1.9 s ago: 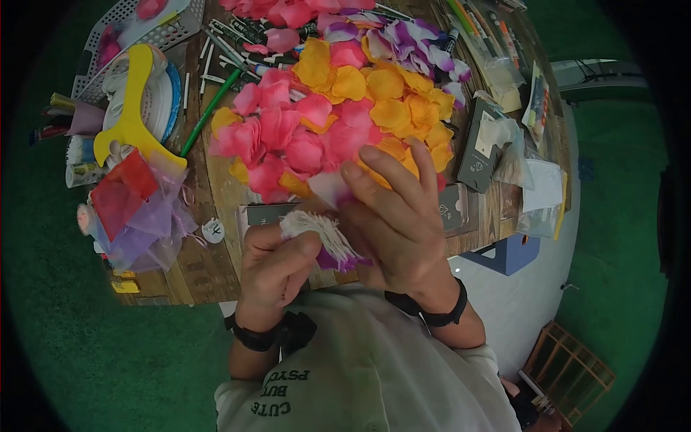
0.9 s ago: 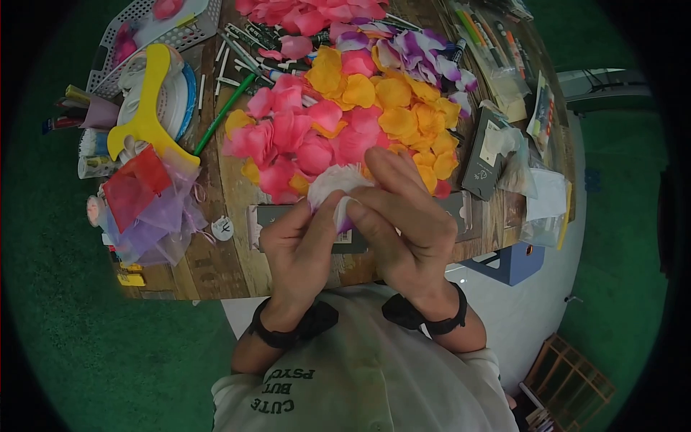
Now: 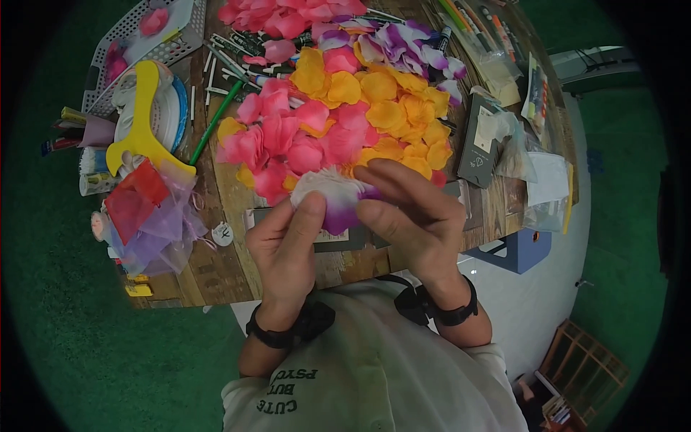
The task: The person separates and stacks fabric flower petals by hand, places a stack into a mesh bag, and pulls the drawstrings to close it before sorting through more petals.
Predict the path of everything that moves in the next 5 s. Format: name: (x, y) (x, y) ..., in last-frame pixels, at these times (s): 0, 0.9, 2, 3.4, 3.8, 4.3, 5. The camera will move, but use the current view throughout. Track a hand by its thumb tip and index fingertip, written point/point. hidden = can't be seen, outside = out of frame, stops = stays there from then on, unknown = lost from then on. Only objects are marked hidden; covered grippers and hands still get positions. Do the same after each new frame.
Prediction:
stack of purple-and-white fabric petals: (333, 199) (326, 220) (321, 180) (343, 212) (356, 191) (374, 159) (376, 153)
left hand: (312, 201)/(323, 188) (294, 235)/(305, 211) (305, 187)/(317, 178) (333, 209)/(342, 176) (349, 199)/(352, 175) (365, 152)/(368, 152) (369, 149)/(370, 147)
right hand: (367, 204)/(369, 169) (377, 231)/(376, 206) (367, 222)/(363, 199) (370, 210)/(363, 186) (388, 198)/(388, 176) (434, 125)/(456, 104) (445, 120)/(455, 97)

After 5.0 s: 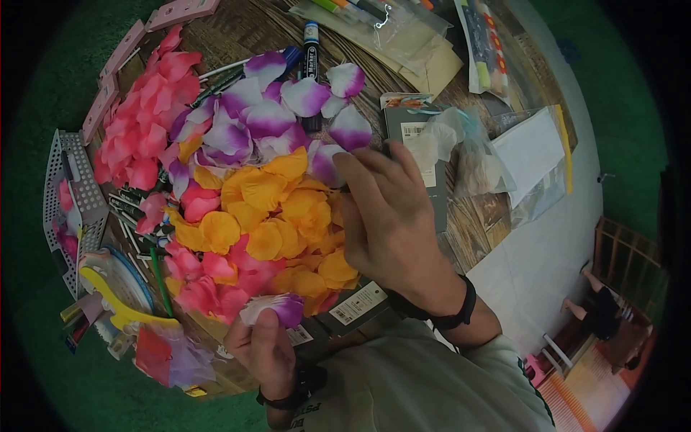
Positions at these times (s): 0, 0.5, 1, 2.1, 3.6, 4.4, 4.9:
stack of purple-and-white fabric petals: (274, 310) (268, 316) (267, 327) (258, 323) (261, 345) (279, 351) (272, 346)
purple-and-white fabric petal: (325, 163) (316, 162) (280, 217) (269, 354) (312, 392) (288, 352) hidden
left hand: (264, 316)/(267, 304) (257, 324)/(261, 309) (254, 336)/(256, 320) (261, 337)/(265, 320) (258, 352)/(264, 339) (265, 367)/(265, 336) (272, 352)/(267, 330)
right hand: (339, 214)/(337, 177) (341, 205)/(332, 186) (326, 250)/(307, 234) (294, 349)/(277, 332) (312, 389)/(294, 379) (288, 348)/(277, 322) (284, 348)/(269, 333)

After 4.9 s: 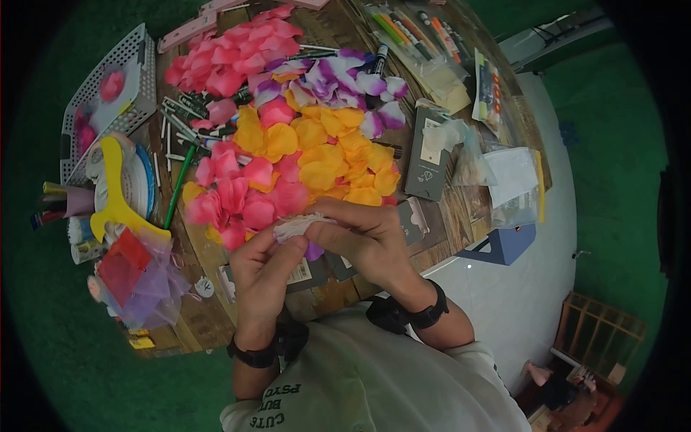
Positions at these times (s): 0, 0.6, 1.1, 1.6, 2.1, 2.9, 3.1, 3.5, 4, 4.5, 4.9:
stack of purple-and-white fabric petals: (303, 231) (299, 215) (299, 218) (291, 221) (272, 213) (286, 222) (292, 223) (297, 218) (300, 232) (284, 216) (283, 212)
purple-and-white fabric petal: hidden hidden hidden (363, 106) (296, 225) (290, 223) hidden hidden hidden hidden hidden
left hand: (300, 239)/(303, 217) (292, 220)/(295, 207) (292, 224)/(295, 210) (284, 226)/(288, 214) (270, 220)/(276, 209) (282, 233)/(289, 219) (283, 236)/(295, 219) (283, 233)/(296, 218) (297, 243)/(301, 231) (279, 224)/(282, 210) (274, 218)/(280, 207)
right hand: (318, 230)/(309, 212) (350, 127)/(356, 112) (351, 125)/(361, 113) (376, 120)/(374, 111) (320, 223)/(311, 199) (306, 223)/(305, 184) (312, 227)/(302, 202) (313, 226)/(312, 200) (313, 228)/(307, 211) (324, 162)/(329, 136) (326, 95)/(341, 79)

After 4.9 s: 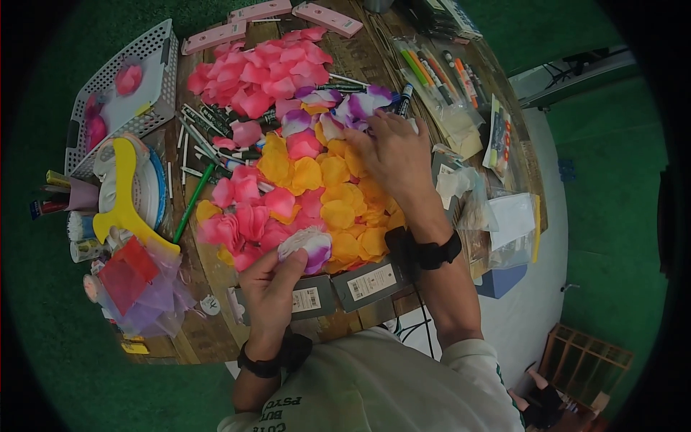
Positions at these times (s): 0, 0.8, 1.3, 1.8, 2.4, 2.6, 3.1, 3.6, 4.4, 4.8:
stack of purple-and-white fabric petals: (307, 248) (292, 232) (280, 241) (281, 255) (282, 252) (292, 274) (290, 261) (250, 242) (287, 278) (277, 252)
purple-and-white fabric petal: hidden (340, 221) (334, 222) (326, 231) (338, 219) (334, 220) (321, 241) (286, 229) (281, 244) (281, 244)
purple-and-white fabric petal: hidden hidden (337, 270) (321, 279) (335, 270) (334, 268) (322, 285) hidden hidden (323, 264)
left hand: (298, 254)/(303, 243) (288, 244)/(290, 229) (276, 249)/(279, 236) (284, 266)/(287, 248) (278, 261)/(278, 246) (275, 277)/(281, 259) (277, 270)/(287, 249) (247, 253)/(250, 237) (276, 284)/(280, 265) (269, 258)/(273, 246)
right hand: (356, 136)/(371, 120) (343, 235)/(349, 196) (337, 242)/(333, 221) (326, 254)/(333, 229) (336, 243)/(332, 230) (340, 242)/(336, 230) (324, 254)/(316, 243) (334, 246)/(320, 230) (319, 280)/(304, 248) (340, 263)/(334, 247)

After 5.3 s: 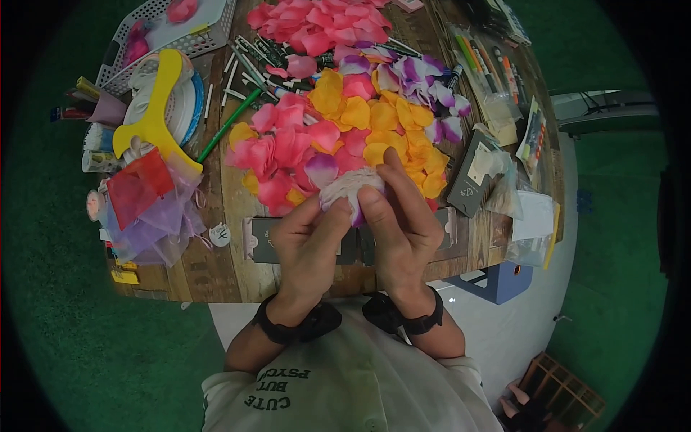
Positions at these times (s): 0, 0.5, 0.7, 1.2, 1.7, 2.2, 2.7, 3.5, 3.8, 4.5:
stack of purple-and-white fabric petals: (352, 192) (365, 222) (342, 227) (262, 211) (268, 199) (276, 191) (302, 205) (328, 216) (340, 207) (344, 230)
purple-and-white fabric petal: (321, 171) (321, 171) (321, 171) (314, 171) (323, 174) (327, 213) (305, 210) hidden hidden hidden
left hand: (340, 201)/(348, 190) (369, 245)/(368, 218) (335, 236)/(337, 216) (251, 216)/(257, 209) (257, 205)/(262, 197) (270, 197)/(275, 185) (299, 215)/(308, 202) (315, 222)/(324, 207) (316, 213)/(305, 182) (342, 227)/(336, 194)
right hand: (368, 194)/(376, 172) (379, 226)/(384, 211) (369, 228)/(375, 214) (341, 183)/(329, 166) (354, 173)/(350, 156) (347, 208)/(335, 191) (322, 213)/(317, 195) (342, 215)/(339, 185) (355, 211)/(351, 192) (362, 231)/(352, 210)

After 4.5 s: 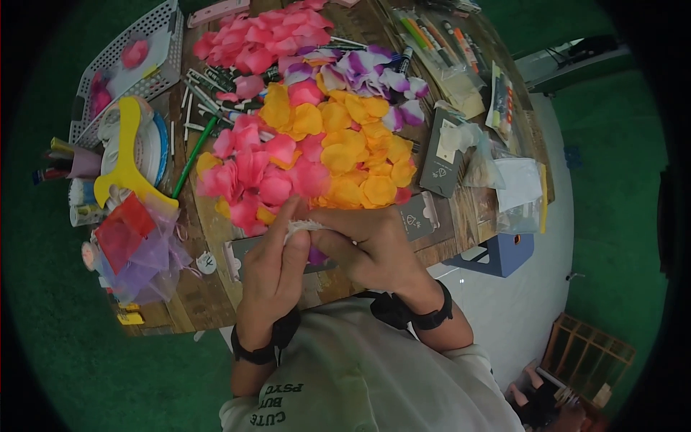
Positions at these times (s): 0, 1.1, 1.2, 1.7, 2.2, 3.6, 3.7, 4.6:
stack of purple-and-white fabric petals: (308, 238) (297, 201) (296, 199) (291, 181) (301, 189) (286, 195) (282, 197) hidden
purple-and-white fabric petal: hidden (418, 78) (420, 77) (352, 143) (309, 190) hidden hidden hidden
purple-and-white fabric petal: hidden hidden hidden hidden hidden (351, 103) (315, 139) (316, 148)
left hand: (305, 235)/(296, 203) (285, 200)/(291, 188) (286, 198)/(292, 187) (279, 188)/(285, 179) (289, 196)/(300, 186) (275, 204)/(281, 189) (271, 207)/(276, 192) unknown
right hand: (324, 235)/(309, 216) (394, 87)/(398, 79) (399, 85)/(401, 79) (372, 137)/(366, 125) (315, 192)/(319, 163) (353, 136)/(354, 122) (332, 165)/(326, 151) (338, 156)/(320, 142)

